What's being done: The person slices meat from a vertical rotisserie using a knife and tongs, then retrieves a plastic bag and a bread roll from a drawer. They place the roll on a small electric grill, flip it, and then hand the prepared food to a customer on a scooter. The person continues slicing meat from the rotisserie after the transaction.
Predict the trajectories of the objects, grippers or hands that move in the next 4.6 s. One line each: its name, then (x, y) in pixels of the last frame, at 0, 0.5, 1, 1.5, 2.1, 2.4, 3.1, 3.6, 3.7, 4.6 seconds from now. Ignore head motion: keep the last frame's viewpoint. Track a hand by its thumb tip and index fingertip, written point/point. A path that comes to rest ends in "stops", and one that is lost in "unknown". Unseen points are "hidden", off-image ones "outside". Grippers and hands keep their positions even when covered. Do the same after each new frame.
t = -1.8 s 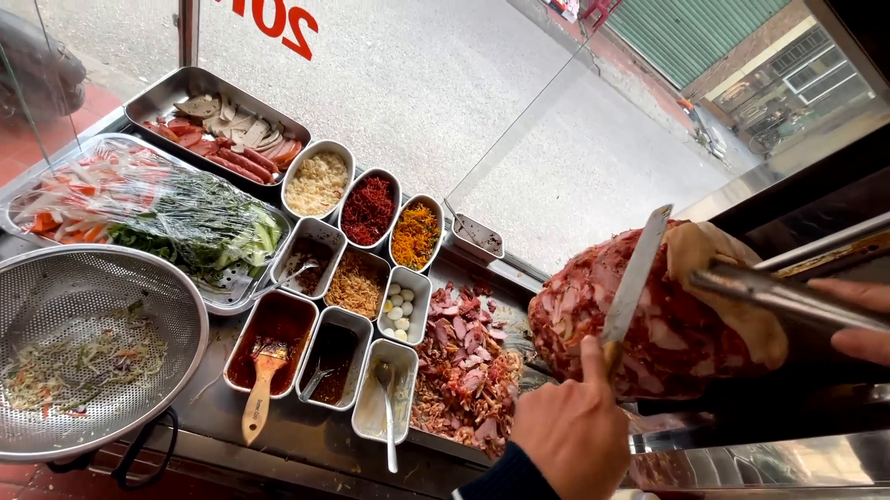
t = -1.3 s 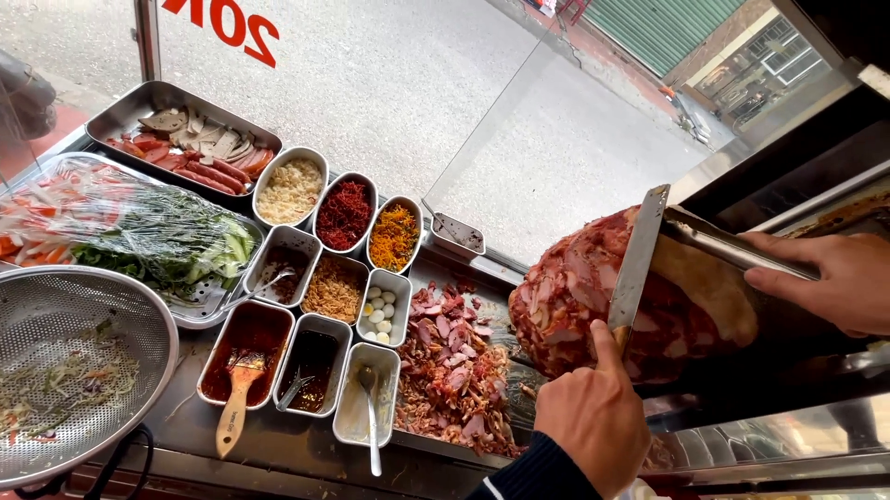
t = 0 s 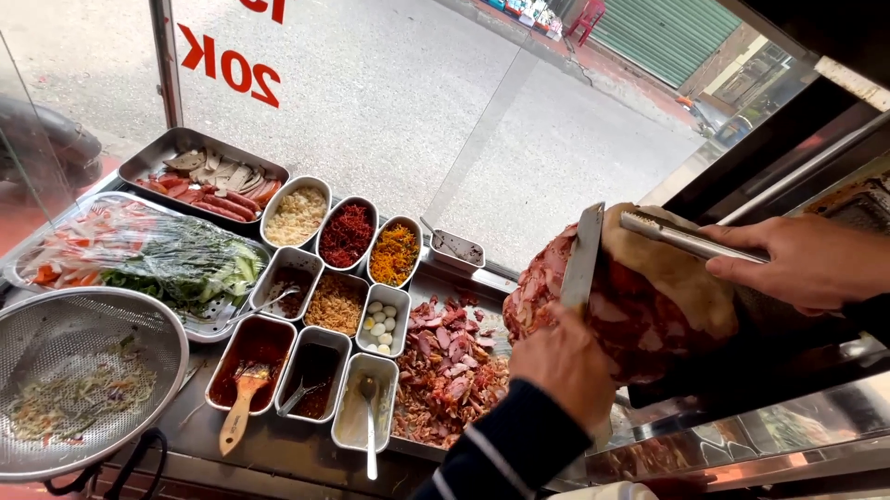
long carving knife: (581, 267) (581, 255) (556, 283) (554, 260) (556, 282) (561, 271) (555, 275) (546, 273) (548, 261) (528, 298)
metal tongs: (702, 246) (700, 246) (696, 246) (715, 255) (724, 251) (719, 246) (714, 245) (713, 248) (714, 247) (717, 256)
large meat stack on a rotisserie spit: (623, 294) (626, 300) (611, 296) (604, 287) (595, 284) (592, 286) (598, 291) (598, 288) stops
left hand: (576, 343)/(556, 305) (574, 323)/(556, 294) (545, 364)/(530, 322) (545, 353)/(534, 313) (541, 370)/(531, 334) (548, 351)/(541, 319) (549, 356)/(540, 329) (546, 343)/(531, 308) (553, 327)/(533, 298) (539, 359)/(526, 350)
right hand: (711, 270)/(706, 227) (707, 275)/(707, 226) (707, 273)/(696, 229) (736, 282)/(718, 238) (745, 283)/(724, 234) (740, 274)/(724, 229) (732, 269)/(721, 227) (733, 274)/(716, 231) (736, 275)/(718, 232) (749, 292)/(716, 250)

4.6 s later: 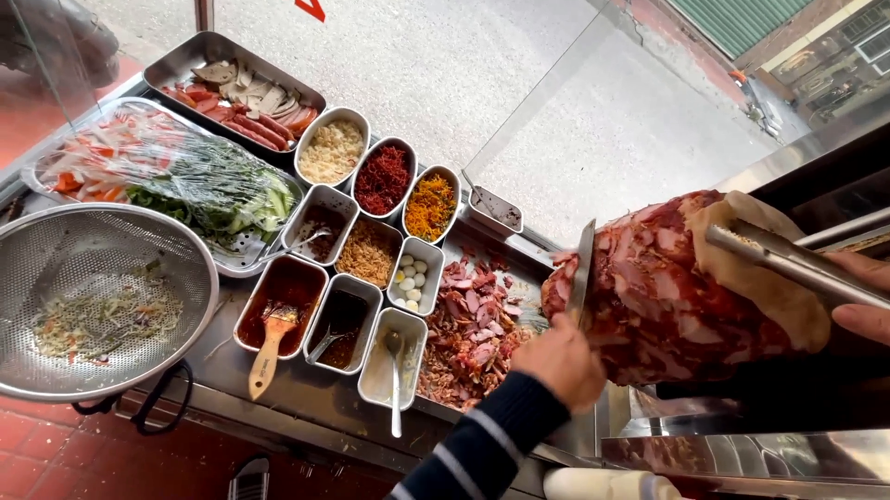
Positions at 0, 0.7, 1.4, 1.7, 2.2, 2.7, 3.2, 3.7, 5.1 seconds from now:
long carving knife: (580, 282) (561, 312) (531, 304) (641, 256) (686, 261) (673, 256) (668, 240) (605, 288) (629, 236)
metal tongs: (800, 265) (798, 263) (819, 280) (859, 266) (818, 260) (804, 251) (805, 248) stops
large meat stack on a rotisserie spit: (684, 289) (673, 289) (673, 288) (676, 281) (691, 289) (720, 302) (729, 305) (715, 304) (685, 285)
left hand: (584, 350)/(566, 336) (560, 391)/(537, 355) (526, 378)/(505, 339) (605, 358)/(598, 306) (644, 381)/(639, 310) (640, 356)/(626, 300) (668, 322)/(627, 277) (595, 386)/(575, 336) (622, 324)/(601, 276)
right hand: (830, 312)/(798, 259) (838, 311)/(804, 261) (854, 332)/(837, 266) outside/(887, 252) (833, 287)/(828, 244) (812, 278)/(804, 236) (814, 274)/(805, 233) (809, 275)/(807, 227) (819, 274)/(809, 228)

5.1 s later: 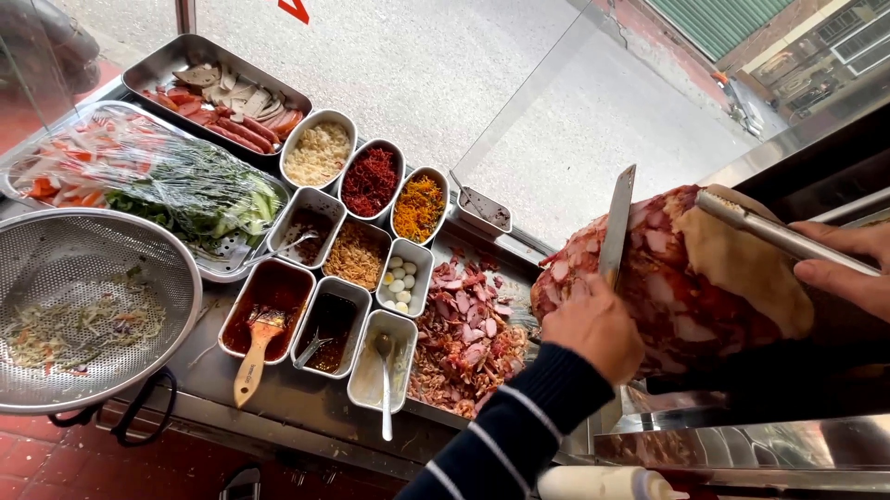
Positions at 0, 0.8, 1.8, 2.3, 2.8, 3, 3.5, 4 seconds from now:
long carving knife: (615, 233) (592, 249) (567, 261) (547, 276) (533, 278) (549, 283) (519, 291) (555, 301)
metal tongs: (786, 237) (781, 232) (787, 241) (809, 281) (851, 321) (860, 301) (813, 317) hidden
left hand: (610, 321)/(589, 273) (570, 323)/(573, 312) (579, 336)/(553, 309) (534, 369)/(519, 320) (519, 361)/(505, 322) (528, 366)/(519, 327) (501, 373)/(491, 331) (544, 386)/(528, 341)
right hand: (800, 267)/(788, 223) (794, 260)/(784, 217) (819, 278)/(796, 234) (853, 332)/(826, 273) outside/(878, 289) outside (865, 366)/(849, 300) unknown

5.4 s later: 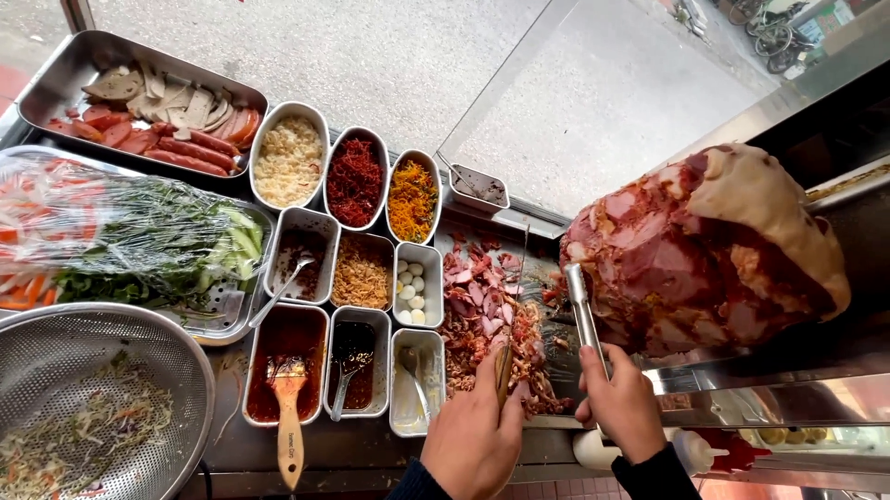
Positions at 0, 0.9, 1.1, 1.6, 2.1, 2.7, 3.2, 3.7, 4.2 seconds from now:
long carving knife: (510, 326) (507, 354) (499, 356) (520, 365) (640, 258) (593, 263) (647, 263) (661, 248) (647, 234)
metal tongs: (587, 333) (567, 347) (570, 368) (589, 379) (866, 226) (829, 217) (833, 236) (818, 238) (799, 228)
left hand: (521, 387)/(500, 345) (512, 406)/(496, 369) (506, 407)/(494, 385) (525, 420)/(514, 404) (618, 358)/(608, 318) (595, 357)/(565, 310) (634, 379)/(608, 313) (648, 359)/(624, 295) (638, 317)/(617, 290)
right hand: (585, 346)/(582, 367) (564, 356)/(555, 371) (575, 354)/(551, 374) (600, 367)/(565, 388) (878, 275)/outside (850, 246)/(844, 195) (866, 278)/(853, 215) (843, 272)/(833, 210) (817, 260)/(809, 201)

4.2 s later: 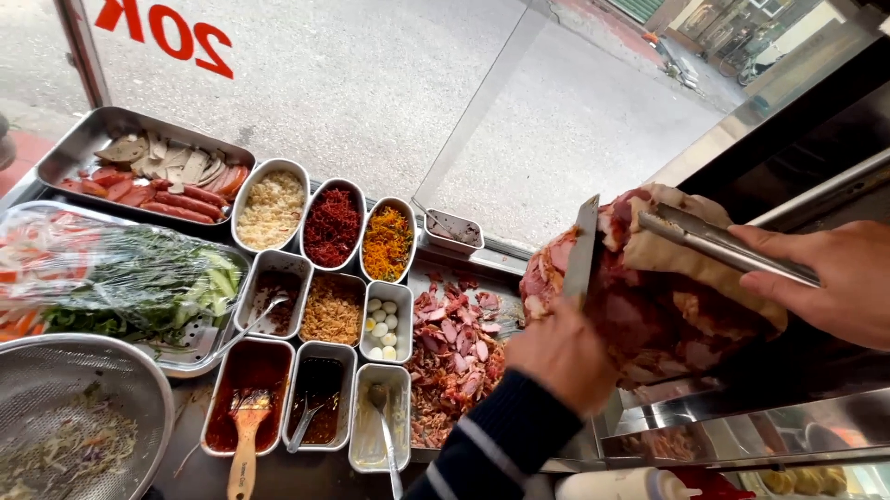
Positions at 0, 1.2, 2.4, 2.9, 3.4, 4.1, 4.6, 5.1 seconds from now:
long carving knife: (580, 258) (555, 266) (514, 304) (602, 258) (596, 261) (612, 231) (609, 251) (599, 256)
metal tongs: (730, 249) (735, 245) (772, 274) (764, 238) (736, 235) (725, 236) stops
large meat stack on a rotisserie spit: (648, 286) (646, 290) (649, 283) (640, 281) (642, 282) (650, 293) (664, 295) (665, 301)
left hand: (574, 338)/(561, 313) (559, 353)/(535, 312) (508, 402)/(504, 368) (601, 375)/(575, 309) (595, 371)/(572, 306) (614, 319)/(601, 309) (620, 322)/(609, 318) (604, 342)/(581, 311)
right hand: (748, 278)/(737, 223) (756, 279)/(740, 223) (813, 322)/(789, 252) (802, 275)/(781, 219) (756, 269)/(746, 213) (742, 266)/(735, 213) (736, 268)/(735, 214) (737, 267)/(728, 212)

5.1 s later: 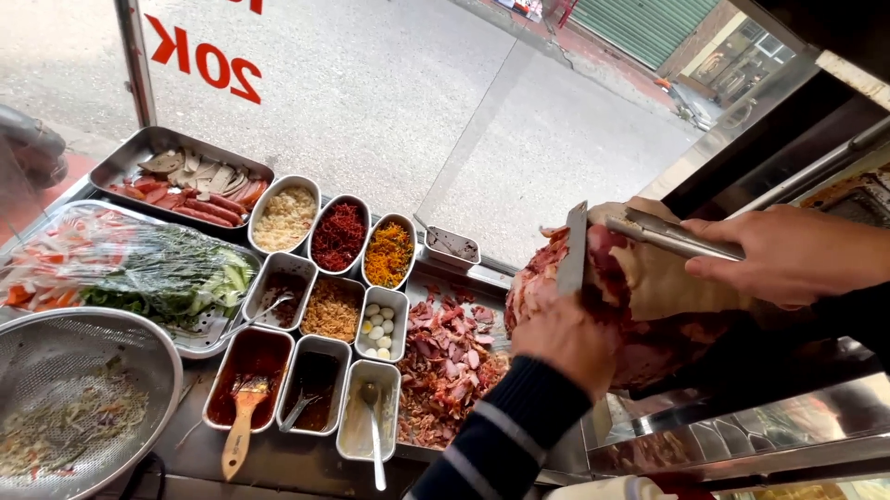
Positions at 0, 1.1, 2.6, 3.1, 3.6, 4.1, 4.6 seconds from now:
long carving knife: (572, 257) (549, 303) (542, 259) (535, 285) (526, 294) (505, 313) (466, 334)
metal tongs: (681, 239) (705, 251) (710, 252) (709, 255) (713, 259) (717, 261) (746, 289)
left hand: (574, 334)/(557, 309) (552, 392)/(530, 356) (552, 326)/(536, 317) (538, 351)/(526, 324) (532, 365)/(511, 335) (505, 381)/(487, 353) (465, 401)/(457, 384)
right hand: (691, 265)/(687, 219) (722, 284)/(706, 233) (725, 288)/(709, 234) (726, 288)/(711, 235) (732, 297)/(715, 241) (744, 305)/(725, 247) (780, 336)/(756, 268)

